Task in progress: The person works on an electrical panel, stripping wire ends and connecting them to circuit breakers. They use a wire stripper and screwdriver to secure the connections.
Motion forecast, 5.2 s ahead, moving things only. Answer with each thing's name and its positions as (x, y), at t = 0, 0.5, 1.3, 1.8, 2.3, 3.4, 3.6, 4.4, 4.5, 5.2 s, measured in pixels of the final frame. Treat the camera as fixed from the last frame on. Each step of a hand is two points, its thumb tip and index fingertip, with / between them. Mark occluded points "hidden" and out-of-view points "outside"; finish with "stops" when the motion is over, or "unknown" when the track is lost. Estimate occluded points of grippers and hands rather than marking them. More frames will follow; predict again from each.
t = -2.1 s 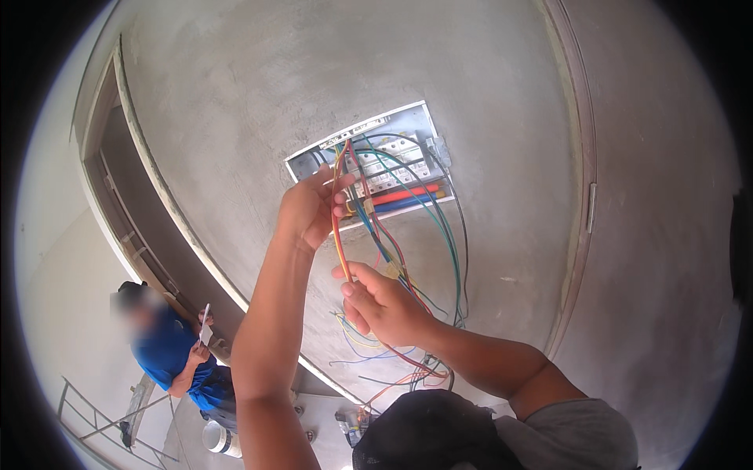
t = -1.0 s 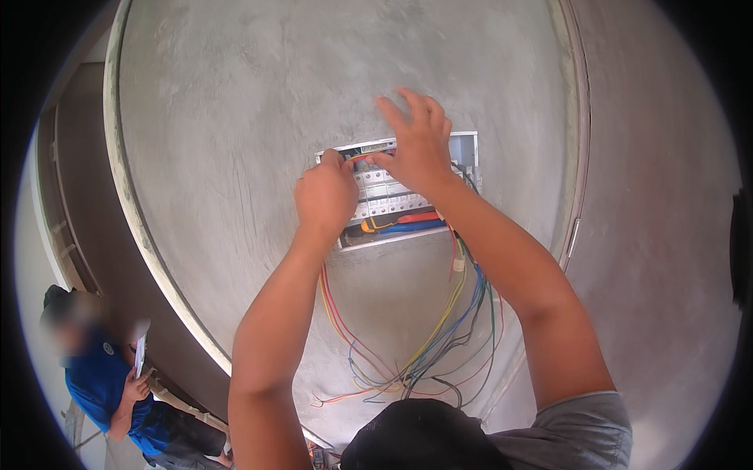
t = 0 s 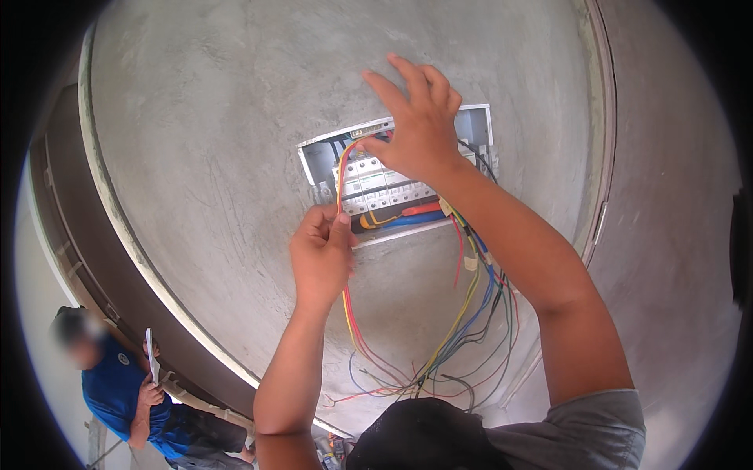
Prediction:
yellow wire: (346, 308) (345, 309) (318, 271) (337, 264) (334, 260) (380, 264) (380, 264) (400, 244) (402, 243) (401, 303)
red wire: (351, 308) (349, 309) (322, 270) (342, 264) (338, 260) (386, 264) (386, 264) (402, 243) (406, 242) (405, 303)
red wire: (353, 308) (351, 309) (325, 269) (345, 264) (340, 260) (392, 265) (392, 265) (405, 242) (409, 241) (409, 304)
left hand: (346, 215)/(350, 217) (330, 220)/(340, 217) (318, 327)/(335, 327) (351, 427)/(352, 434) (351, 433)/(351, 441) (355, 429)/(356, 435) (354, 431)/(355, 438) (275, 284)/(274, 273) (316, 237)/(316, 232) (371, 191)/(376, 198)
right hand: (365, 143)/(366, 81) (366, 144)/(367, 84) (362, 143)/(361, 87) (368, 138)/(370, 80) (376, 136)/(378, 75) (410, 165)/(409, 111) (436, 238)/(445, 191) (387, 259)/(387, 213) (394, 255)/(394, 212) (390, 281)/(385, 275)

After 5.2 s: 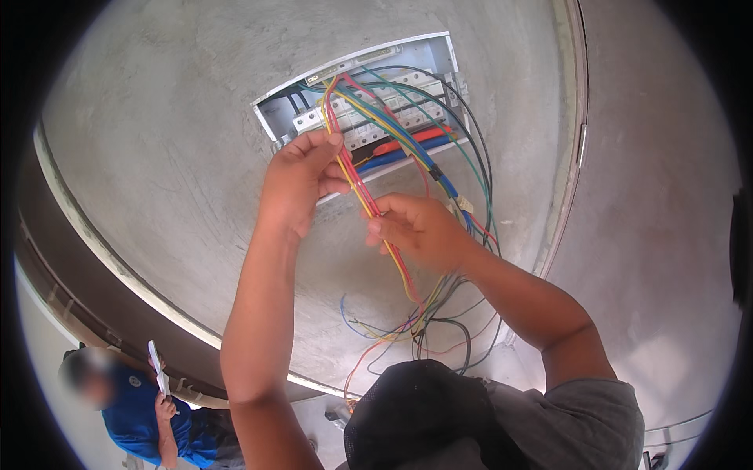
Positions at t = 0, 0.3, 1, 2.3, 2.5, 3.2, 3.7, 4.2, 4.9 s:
yellow wire: (388, 247) (396, 269) (328, 301) (308, 419) (279, 428) (371, 458) outside outside outside
red wire: (393, 247) (386, 231) (447, 272) (486, 324) (473, 343) (465, 423) outside (470, 464) (482, 451)
red wire: (397, 247) (391, 231) (452, 272) (491, 335) (475, 362) (467, 456) (520, 469) (476, 462) (485, 449)
left hand: (336, 136)/(343, 143) (348, 165)/(356, 170) (333, 343)/(347, 352) (341, 456)/(355, 458) (324, 469)/(338, 469) outside outside outside outside
right hand: (372, 225)/(366, 221) (389, 249)/(394, 238) (454, 334)/(460, 356) (480, 374)/(481, 383) (464, 395)/(462, 402) outside outside outside outside

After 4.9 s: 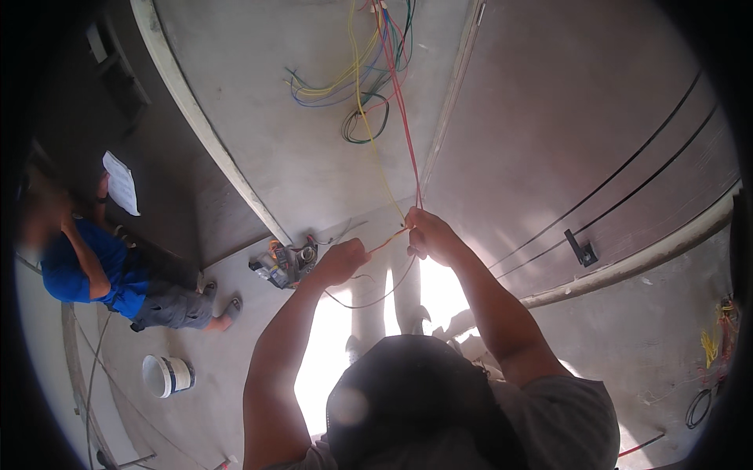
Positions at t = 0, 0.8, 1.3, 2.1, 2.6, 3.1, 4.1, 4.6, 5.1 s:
yellow wire: (373, 143) (354, 120) (370, 125) (388, 109) (358, 113) (292, 100) outside stops
red wire: (408, 141) (381, 124) (397, 135) (409, 131) (402, 135) (460, 93) (346, 59) (334, 31) (301, 8)
red wire: (411, 141) (384, 123) (399, 135) (413, 132) (408, 136) (464, 93) (350, 60) (338, 32) (304, 8)
left hand: (368, 257)/(360, 259) (368, 263)/(364, 262) (358, 244)/(355, 250) (416, 213)/(415, 217) (352, 193)/(355, 193) (267, 219)/(264, 225) (333, 12)/(350, 13) outside outside
right hand: (413, 213)/(411, 230) (382, 209)/(381, 228) (399, 216)/(393, 227) (421, 210)/(407, 223) (409, 214)/(401, 218) (501, 195)/(493, 213) (362, 203)/(362, 199) outside/(388, 1) outside

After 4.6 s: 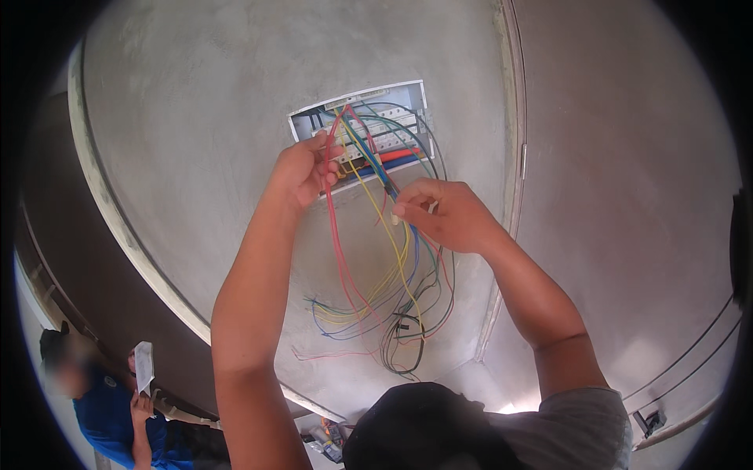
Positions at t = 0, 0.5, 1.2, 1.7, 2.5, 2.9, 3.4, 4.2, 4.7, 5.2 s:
red wire: (340, 264) (278, 251) (282, 258) (298, 257) (335, 251) (330, 254) (349, 245) (346, 229) (352, 229) (370, 240)
red wire: (346, 264) (286, 246) (290, 256) (303, 257) (346, 251) (347, 253) (353, 245) (349, 229) (356, 229) (374, 240)
left hand: (323, 131)/(334, 141) (311, 116)/(308, 125) (315, 121)/(308, 125) (318, 123)/(312, 123) (315, 129)/(310, 128) (308, 130)/(303, 132) (316, 122)/(310, 127) (319, 120)/(313, 126) (310, 133)/(307, 142) (311, 129)/(311, 134)
right hand: (397, 214)/(402, 210) (360, 139)/(355, 122) (346, 120)/(363, 116) (337, 114)/(361, 110) (329, 113)/(355, 114) (339, 118)/(344, 88) (329, 114)/(323, 81) (338, 112)/(329, 81) (334, 112)/(327, 84) (333, 169)/(336, 150)

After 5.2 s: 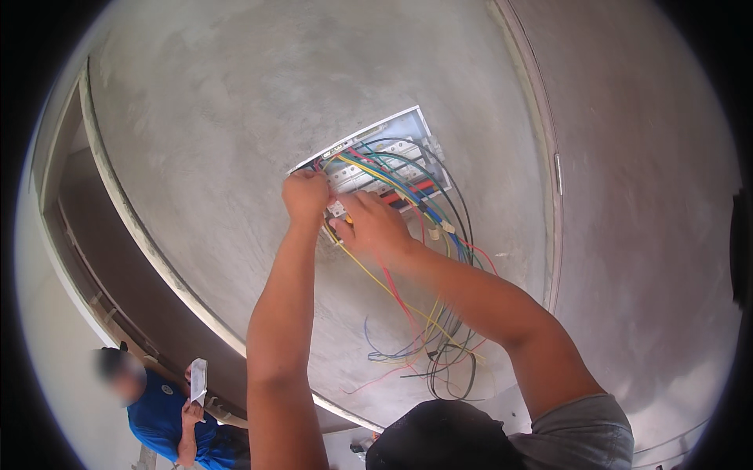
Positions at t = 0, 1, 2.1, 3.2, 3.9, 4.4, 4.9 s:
red wire: (389, 282) (429, 284) (384, 259) (389, 254) (389, 254) (389, 254) (390, 264)
red wire: (393, 282) (427, 286) (448, 259) (437, 264) (443, 261) (446, 260) (450, 263)
left hand: (322, 175)/(324, 180) (314, 163)/(313, 150) (309, 161)/(303, 152) (295, 167)/(302, 155) (293, 171)/(299, 159) (310, 168)/(308, 157) (354, 187)/(350, 182)
right hand: (340, 218)/(342, 198) (347, 173)/(360, 174) (345, 162)/(356, 159) (331, 154)/(348, 155) (333, 150)/(347, 146) (329, 149)/(346, 148) (328, 156)/(344, 152)

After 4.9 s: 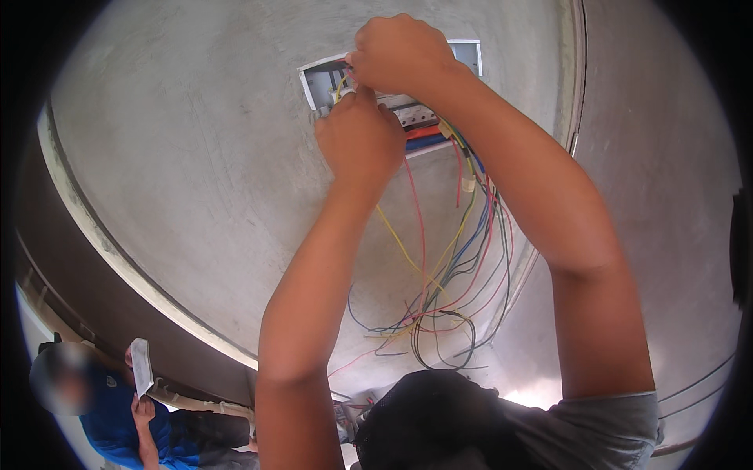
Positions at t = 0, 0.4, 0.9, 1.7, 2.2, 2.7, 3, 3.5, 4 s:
red wire: (492, 217) (483, 226) (471, 221) (458, 216) (448, 210) (429, 215) stops
left hand: (378, 109)/(371, 103) (370, 106)/(362, 94) (375, 102)/(365, 105) (363, 98)/(351, 76) (359, 100)/(355, 84) (358, 100)/(350, 87) (311, 56)/(313, 21) (331, 65)/(343, 19) (332, 61)/(344, 18)
right hand: (356, 63)/(375, 65) (357, 64)/(377, 65) (341, 65)/(367, 65) (351, 61)/(371, 66) (359, 72)/(372, 69) (351, 75)/(364, 80) (351, 73)/(365, 77) (355, 77)/(363, 78) (377, 90)/(377, 88)

